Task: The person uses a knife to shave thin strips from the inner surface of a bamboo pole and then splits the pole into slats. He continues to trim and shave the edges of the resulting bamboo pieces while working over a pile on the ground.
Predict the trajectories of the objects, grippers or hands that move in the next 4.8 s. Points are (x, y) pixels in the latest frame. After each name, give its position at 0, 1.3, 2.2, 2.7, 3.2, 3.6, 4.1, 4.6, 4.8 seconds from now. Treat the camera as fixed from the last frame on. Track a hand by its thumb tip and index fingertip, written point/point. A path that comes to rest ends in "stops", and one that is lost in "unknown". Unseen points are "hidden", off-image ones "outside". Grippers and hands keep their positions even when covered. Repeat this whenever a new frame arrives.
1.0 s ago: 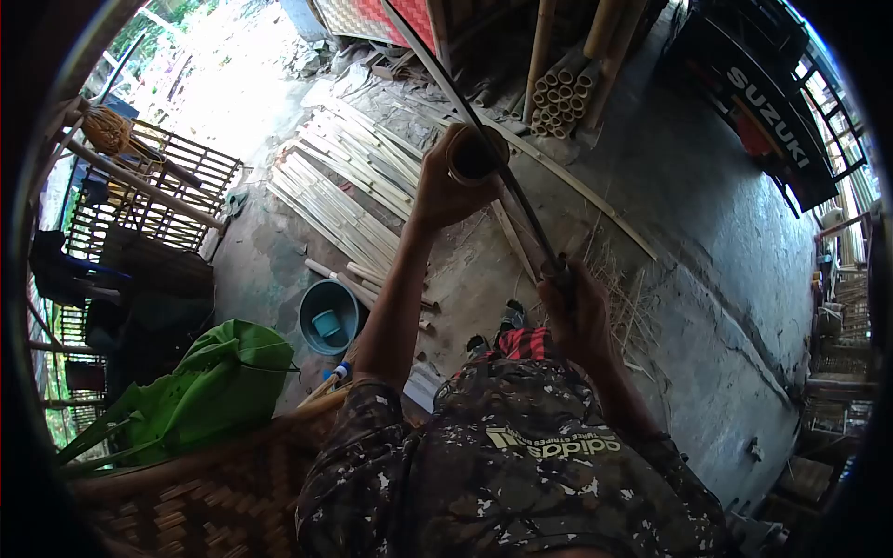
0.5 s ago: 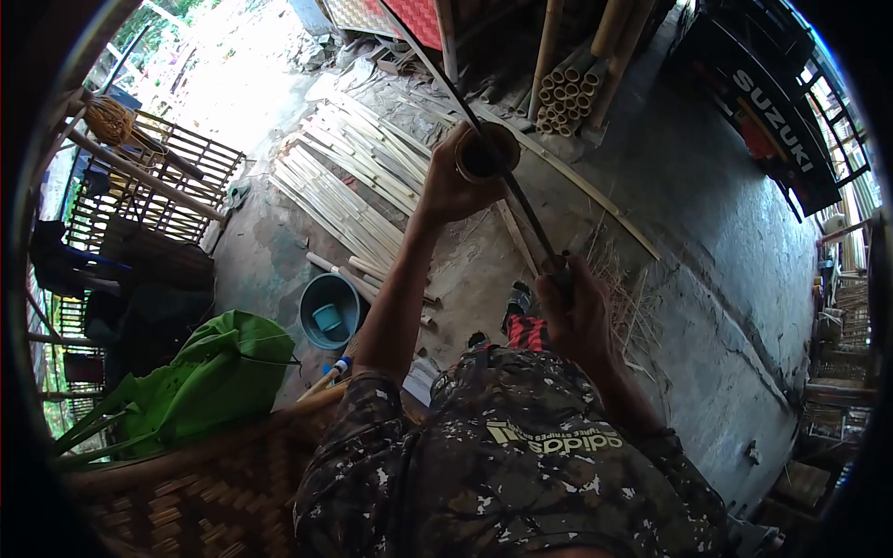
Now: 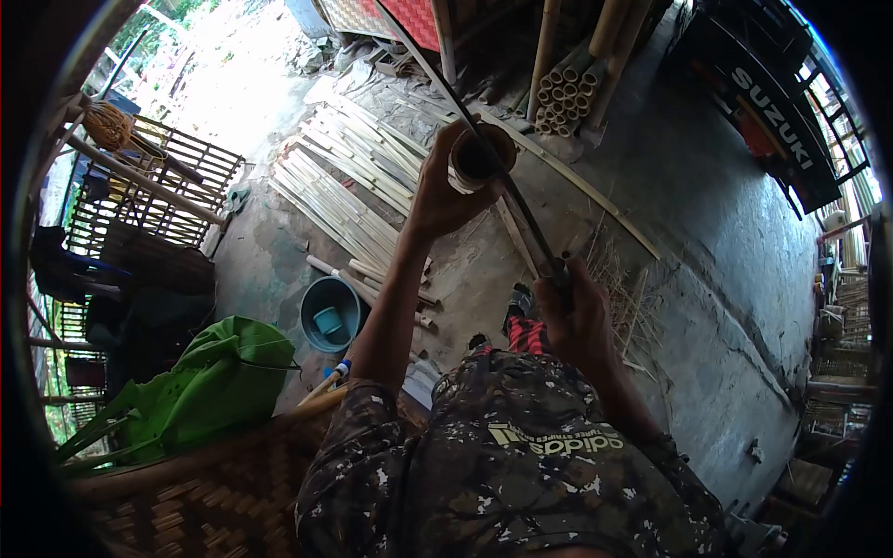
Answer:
long machete knife: (488, 146) (574, 126) (518, 127) (537, 107) (522, 134) (541, 61) (545, 3) outside (586, 7)
thick hollow bamboo pole: (479, 159) (477, 151) (499, 137) (518, 115) (500, 109) (516, 41) outside outside outside
right hand: (539, 286)/(555, 281) (568, 297)/(580, 285) (562, 261)/(578, 257) (576, 227)/(590, 239) (560, 219)/(568, 227) (565, 127)/(570, 137) (575, 36)/(587, 33) (623, 6)/(645, 7) (614, 43)/(629, 52)

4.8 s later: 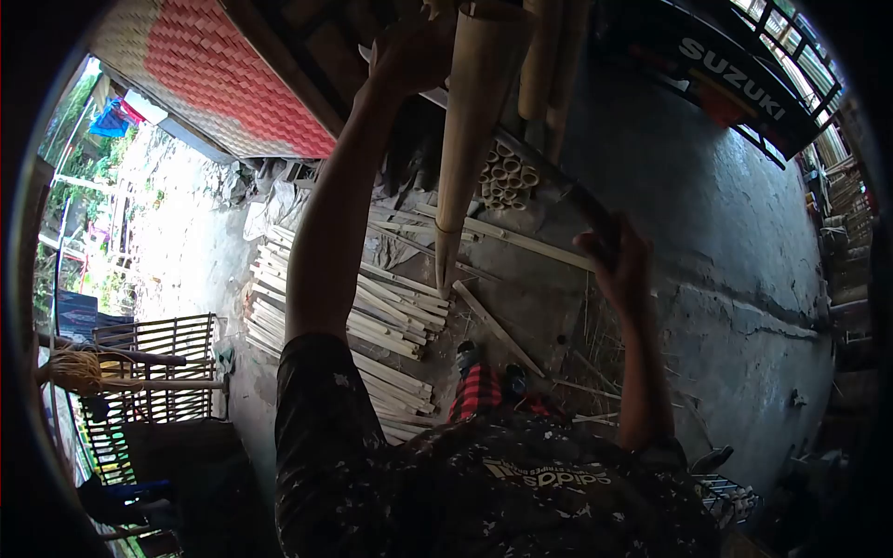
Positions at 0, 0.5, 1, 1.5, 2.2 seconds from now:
long machete knife: (513, 145) (499, 153) (496, 182) (457, 210) (279, 351)
thick hollow bamboo pole: (467, 137) (456, 159) (450, 167) (407, 187) (261, 303)
left hand: (438, 46)/(444, 39) (463, 76)/(457, 32) (443, 113)/(442, 95) (376, 103)/(378, 92) (313, 389)/(324, 371)
right hand: (580, 232)/(603, 222) (594, 220)/(587, 239) (592, 240)/(580, 254) (551, 288)/(545, 267) (414, 397)/(410, 379)

